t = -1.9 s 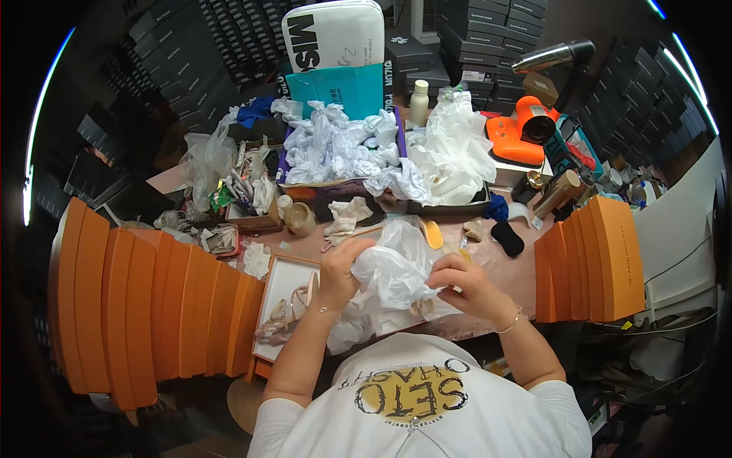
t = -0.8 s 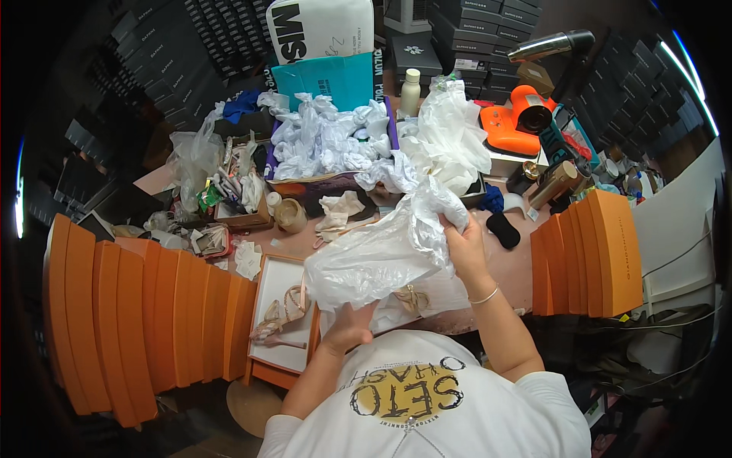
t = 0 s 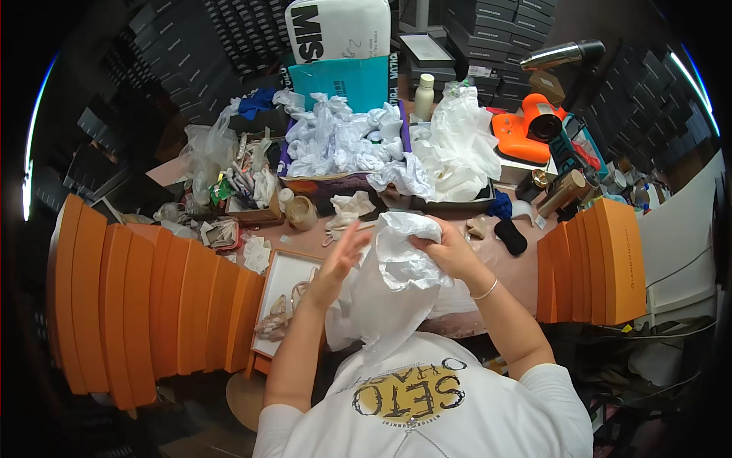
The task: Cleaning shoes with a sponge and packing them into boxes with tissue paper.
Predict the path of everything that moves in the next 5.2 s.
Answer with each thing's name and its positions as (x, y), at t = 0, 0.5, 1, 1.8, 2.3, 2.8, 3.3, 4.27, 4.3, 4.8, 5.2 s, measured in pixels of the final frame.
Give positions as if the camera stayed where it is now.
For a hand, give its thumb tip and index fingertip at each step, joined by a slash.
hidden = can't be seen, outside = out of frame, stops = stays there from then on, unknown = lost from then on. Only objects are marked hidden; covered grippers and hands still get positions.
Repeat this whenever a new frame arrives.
white tissue paper stuffing: (398, 273) (386, 257) (391, 261) (367, 266) (379, 277) (382, 278) (395, 285) (388, 349) (390, 347) (390, 314) (359, 337)
rose gold heeled sandal: (281, 315) (281, 315) (281, 315) (281, 315) (281, 315) (281, 315) (281, 315) (281, 315) (281, 315) (279, 311) (308, 311)
left hand: (345, 263)/(361, 231) (358, 246)/(379, 240) (380, 270)/(380, 240) (349, 264)/(358, 253) (370, 285)/(382, 273) (350, 277)/(372, 257) (369, 291)/(375, 280) (335, 322)/(323, 315) (320, 323)/(317, 319) (286, 304)/(290, 302) (333, 294)/(344, 288)
right hand: (414, 238)/(409, 227) (425, 271)/(402, 259) (404, 286)/(397, 266) (435, 310)/(425, 299) (410, 286)/(397, 257) (393, 301)/(383, 277) (406, 277)/(402, 266) (385, 346)/(372, 333) (387, 348)/(376, 336) (394, 321)/(380, 305) (361, 338)/(352, 328)

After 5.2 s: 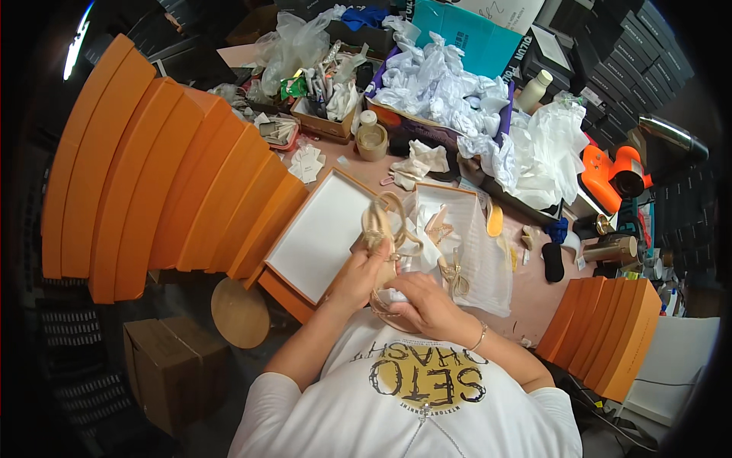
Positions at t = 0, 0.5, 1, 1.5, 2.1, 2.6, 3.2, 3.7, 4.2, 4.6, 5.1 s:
white tissue paper stuffing: (395, 298) (395, 301) (396, 304) (308, 267) hidden hidden hidden hidden hidden hidden (312, 261)
white tissue paper stuffing: hidden hidden hidden hidden (413, 114) (410, 139) (385, 183) (396, 136) (418, 152) (419, 187) (431, 247)
rose gold heeled sandal: (384, 261) (396, 266) (394, 260) (295, 251) (290, 218) (298, 232) stops
left hand: (385, 241)/(398, 239) (397, 242)/(407, 248) (398, 256)/(405, 257) (303, 250)/(299, 241) (359, 215)/(354, 200) (404, 133)/(406, 131) (388, 196)/(383, 178) (390, 132)/(386, 119) (424, 147)/(417, 134) (406, 154)/(415, 151) (424, 299)/(426, 285)
right hand: (397, 300)/(391, 285) (399, 317)/(406, 287) (386, 330)/(397, 299) (457, 181)/(456, 167) (406, 103)/(406, 99) (431, 148)/(439, 148) (397, 101)/(400, 96) (467, 86)/(465, 81) (439, 158)/(438, 156) (446, 221)/(447, 214) (464, 233)/(454, 226)

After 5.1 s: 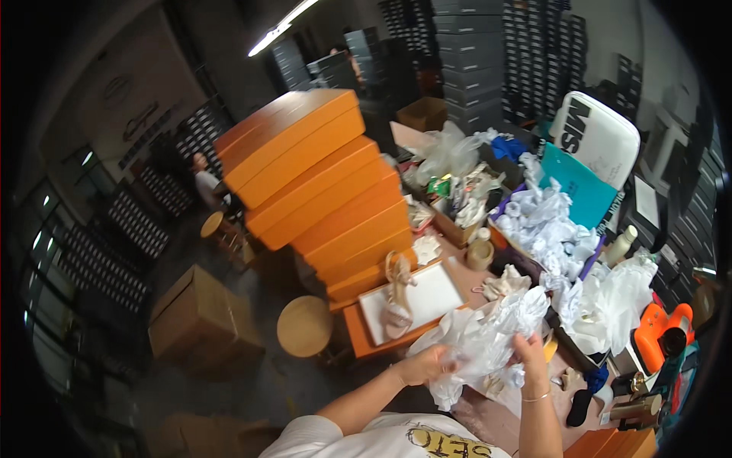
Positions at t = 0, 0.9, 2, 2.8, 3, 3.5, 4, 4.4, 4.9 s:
white tissue paper stuffing: (486, 338) (388, 371) (367, 362) (345, 361) (345, 363) (340, 362) (339, 391) (341, 406) (314, 402)
left hand: (462, 371)/(469, 366) (347, 405)/(363, 366) (365, 386)/(369, 378) (347, 387)/(350, 380) (341, 381)/(345, 377) (351, 397)/(351, 382) (341, 400)/(341, 390) (353, 422)/(349, 411) (331, 418)/(330, 409)
right hand: (514, 337)/(510, 332) (379, 386)/(383, 388) (391, 400)/(398, 389) (353, 404)/(362, 402) (358, 400)/(365, 402) (358, 400)/(366, 397) (373, 404)/(381, 398) (368, 423)/(377, 420) (335, 419)/(335, 407)

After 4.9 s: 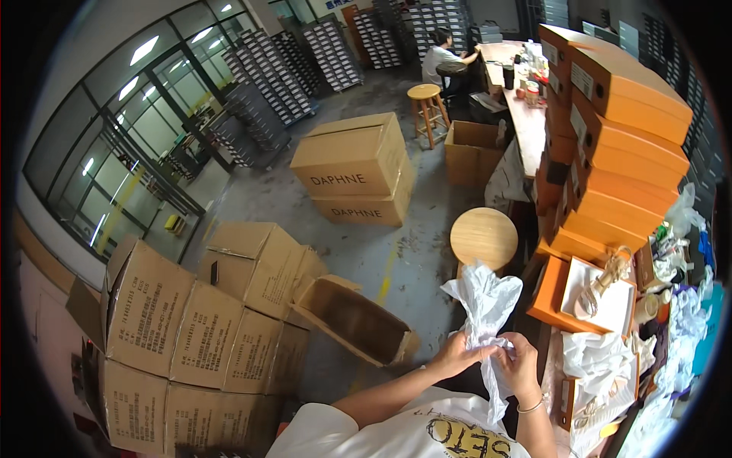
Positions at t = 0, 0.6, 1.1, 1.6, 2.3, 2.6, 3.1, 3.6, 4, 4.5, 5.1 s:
white tissue paper stuffing: (486, 321) (485, 321) (485, 325) (492, 340) (315, 122) (490, 300) (539, 362) (545, 337) (550, 363) (582, 396) (604, 394)
left hand: (489, 348)/(492, 338) (477, 344)/(485, 335) (467, 328)/(474, 318) (456, 333)/(469, 319) (285, 111)/(300, 95) (482, 260)/(500, 245) (525, 341)/(549, 340) (543, 316)/(550, 329) (552, 355)/(558, 348) (587, 391)/(589, 384) (606, 388)/(602, 399)
right hand: (492, 351)/(503, 340) (498, 340)/(508, 301) (500, 341)/(499, 333) (523, 355)/(514, 350) (548, 332)/(542, 329) (569, 301)/(569, 291) (597, 311)/(592, 293) (557, 332)/(566, 323) (568, 367)/(574, 357) (594, 412)/(607, 395) (582, 421)/(614, 400)

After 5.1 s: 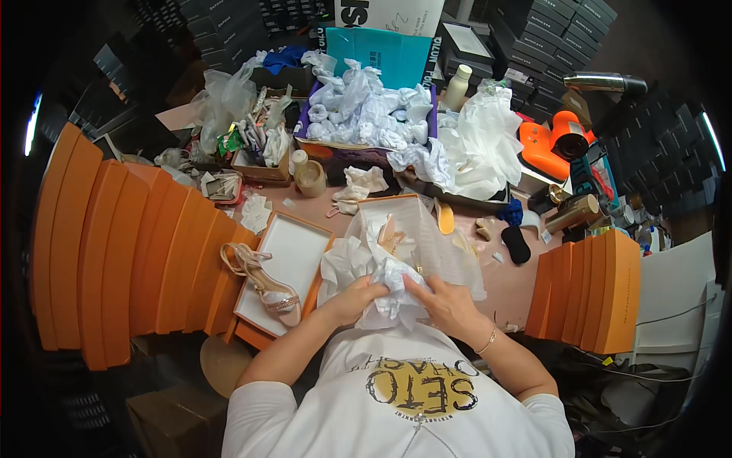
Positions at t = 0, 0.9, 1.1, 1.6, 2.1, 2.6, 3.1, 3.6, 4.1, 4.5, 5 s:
white tissue paper stuffing: (395, 289) (396, 282) (381, 286) (387, 296) (411, 302) (420, 310) (450, 324) (458, 300) (457, 295) (485, 270) (397, 314)
rose gold heeled sandal: (393, 240) (393, 240) (393, 240) (393, 240) (393, 240) (393, 240) (390, 255) (398, 259) (425, 237) (383, 236) (397, 298)
left hand: (387, 288)/(401, 284) (390, 289)/(391, 273) (386, 299)/(393, 282) (383, 308)/(391, 278) (393, 308)/(396, 295) (411, 294)/(413, 279) (395, 277)/(402, 269) (389, 267)/(394, 258) (418, 258)/(416, 246) (383, 215)/(399, 209) (384, 263)/(423, 268)
right hand: (423, 313)/(406, 277) (410, 298)/(400, 268) (411, 301)/(396, 272) (412, 291)/(408, 276) (417, 302)/(407, 287) (423, 321)/(413, 283) (451, 336)/(443, 321) (457, 307)/(456, 295) (460, 297)/(459, 285) (479, 275)/(481, 261) (400, 340)/(397, 308)

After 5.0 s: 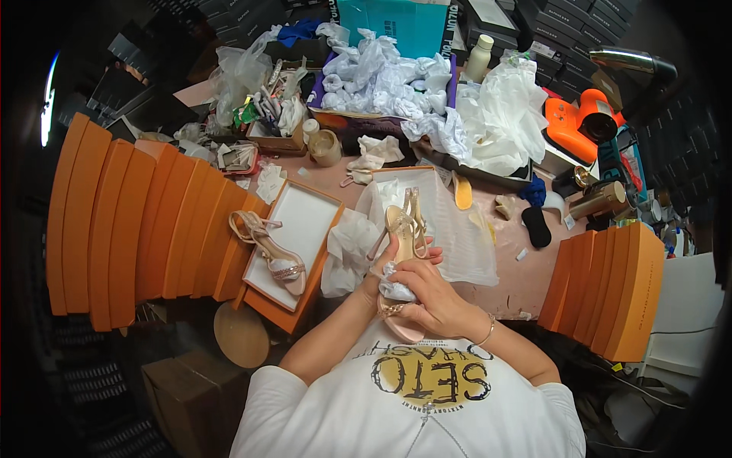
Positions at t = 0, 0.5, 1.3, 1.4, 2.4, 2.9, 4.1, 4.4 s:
white tissue paper stuffing: (396, 286) (407, 302) (405, 293) (405, 293) (406, 318) (384, 306) hidden hidden
rose gold heeled sandal: (403, 269) (418, 272) (415, 273) (415, 273) (418, 275) (402, 291) (532, 303) (476, 386)
flat white wrapping sheet: (387, 204) (387, 204) (387, 204) (387, 204) (387, 204) (387, 204) (401, 212) (420, 249)
left hand: (389, 232)/(432, 239) (410, 239)/(447, 256) (410, 239)/(442, 260) (410, 239)/(442, 261) (421, 238)/(440, 253) (433, 274)/(439, 294) (345, 207)/(332, 211) (382, 269)/(395, 259)
right hand: (396, 314)/(397, 280) (403, 296)/(417, 292) (424, 307)/(413, 280) (424, 304)/(412, 279) (425, 328)/(417, 297) (450, 296)/(432, 265) (549, 326)/(519, 314) (496, 415)/(464, 381)

